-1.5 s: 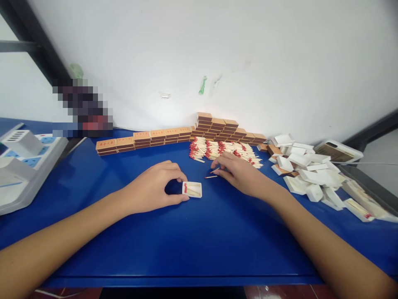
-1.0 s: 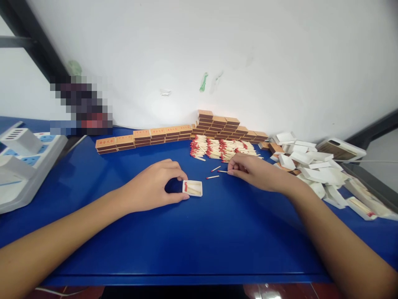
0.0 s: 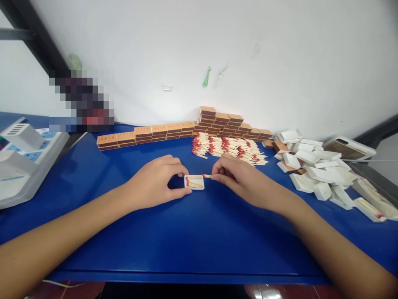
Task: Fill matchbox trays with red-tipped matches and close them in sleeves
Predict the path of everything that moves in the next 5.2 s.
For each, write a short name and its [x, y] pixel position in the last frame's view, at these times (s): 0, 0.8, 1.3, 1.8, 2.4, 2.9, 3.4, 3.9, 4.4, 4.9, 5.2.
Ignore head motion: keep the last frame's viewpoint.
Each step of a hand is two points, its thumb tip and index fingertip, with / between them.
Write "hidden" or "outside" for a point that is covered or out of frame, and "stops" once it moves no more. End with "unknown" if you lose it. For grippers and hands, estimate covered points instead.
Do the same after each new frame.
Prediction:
few red-tipped matches: hidden hidden [213, 165] [206, 158] [204, 163] [206, 164] [205, 165] [192, 181] hidden hidden hidden
right hand: [213, 176]/[215, 180] [209, 174]/[210, 177] [217, 163]/[217, 167] [204, 156]/[204, 159] [204, 162]/[210, 165] [207, 166]/[214, 168] [208, 166]/[212, 169] [195, 180]/[198, 181] [205, 160]/[208, 163] [203, 156]/[203, 156] [203, 157]/[205, 160]

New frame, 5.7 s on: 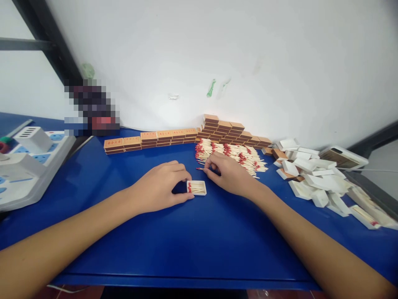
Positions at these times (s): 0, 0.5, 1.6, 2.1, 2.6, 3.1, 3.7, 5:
few red-tipped matches: [201, 169] [200, 170] [200, 170] [201, 170] [195, 180] hidden hidden hidden
right hand: [209, 168]/[209, 171] [203, 170]/[205, 171] [204, 168]/[205, 171] [205, 167]/[208, 171] [201, 175]/[202, 177] [206, 163]/[205, 163] [198, 180]/[200, 183] [205, 160]/[208, 163]

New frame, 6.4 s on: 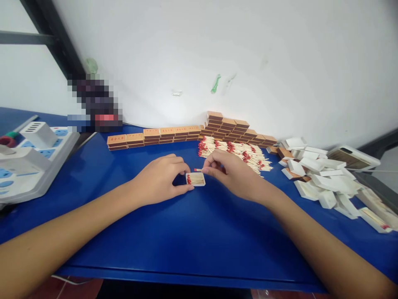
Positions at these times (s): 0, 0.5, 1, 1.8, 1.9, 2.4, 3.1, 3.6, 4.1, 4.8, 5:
red-tipped match: hidden hidden hidden [205, 160] [203, 167] [195, 178] hidden hidden hidden hidden hidden
right hand: [202, 168]/[206, 172] [198, 176]/[201, 179] [203, 164]/[204, 167] [211, 160]/[211, 163] [209, 164]/[210, 168] [199, 177]/[202, 177] [226, 155]/[228, 160] [238, 164]/[240, 168] [238, 164]/[239, 168] [234, 163]/[237, 168] [224, 163]/[227, 166]

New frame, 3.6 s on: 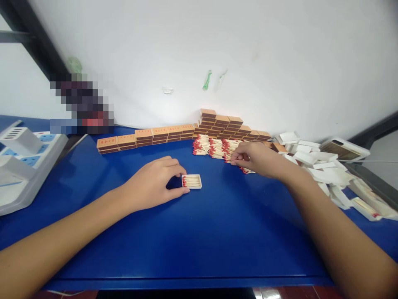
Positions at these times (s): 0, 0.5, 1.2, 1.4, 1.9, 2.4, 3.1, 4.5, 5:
few red-tipped matches: hidden hidden [217, 161] [215, 162] [213, 162] [192, 180] hidden hidden hidden
red-tipped match: hidden hidden hidden hidden hidden hidden [229, 162] [192, 181] hidden
right hand: [234, 162]/[236, 166] [234, 162]/[235, 166] [230, 162]/[233, 166] [219, 162]/[223, 164] [219, 160]/[220, 163] [197, 179]/[197, 181] [235, 162]/[236, 167] [197, 181]/[198, 184] [220, 159]/[219, 161]

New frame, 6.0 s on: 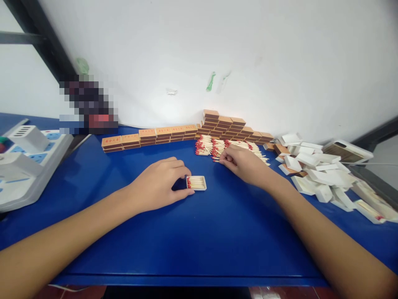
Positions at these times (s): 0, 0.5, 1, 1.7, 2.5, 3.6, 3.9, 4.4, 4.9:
red-tipped match: [217, 161] [211, 164] [196, 179] hidden hidden hidden hidden hidden hidden
red-tipped match: hidden hidden hidden [212, 161] [195, 181] hidden hidden hidden hidden
few red-tipped matches: hidden hidden hidden hidden hidden [216, 158] [209, 165] stops
right hand: [223, 160]/[224, 164] [217, 163]/[218, 167] [205, 174]/[204, 177] [219, 161]/[219, 165] [198, 179]/[200, 182] [221, 158]/[221, 161] [213, 164]/[216, 166] [216, 179]/[219, 178] [213, 168]/[214, 170]

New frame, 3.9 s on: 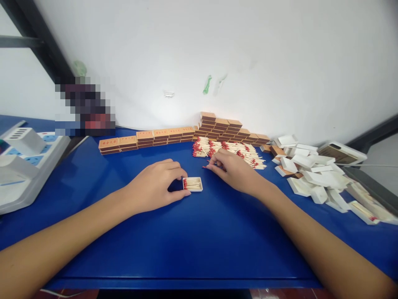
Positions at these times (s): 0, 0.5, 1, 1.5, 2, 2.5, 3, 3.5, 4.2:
few red-tipped matches: [206, 167] [208, 169] [206, 170] [192, 181] [193, 182] hidden hidden hidden hidden
right hand: [210, 165]/[214, 168] [213, 181]/[216, 179] [210, 170]/[212, 171] [197, 178]/[197, 180] [197, 181]/[198, 182] [202, 173]/[199, 176] [217, 161]/[219, 161] [222, 158]/[222, 162] [213, 156]/[214, 160]

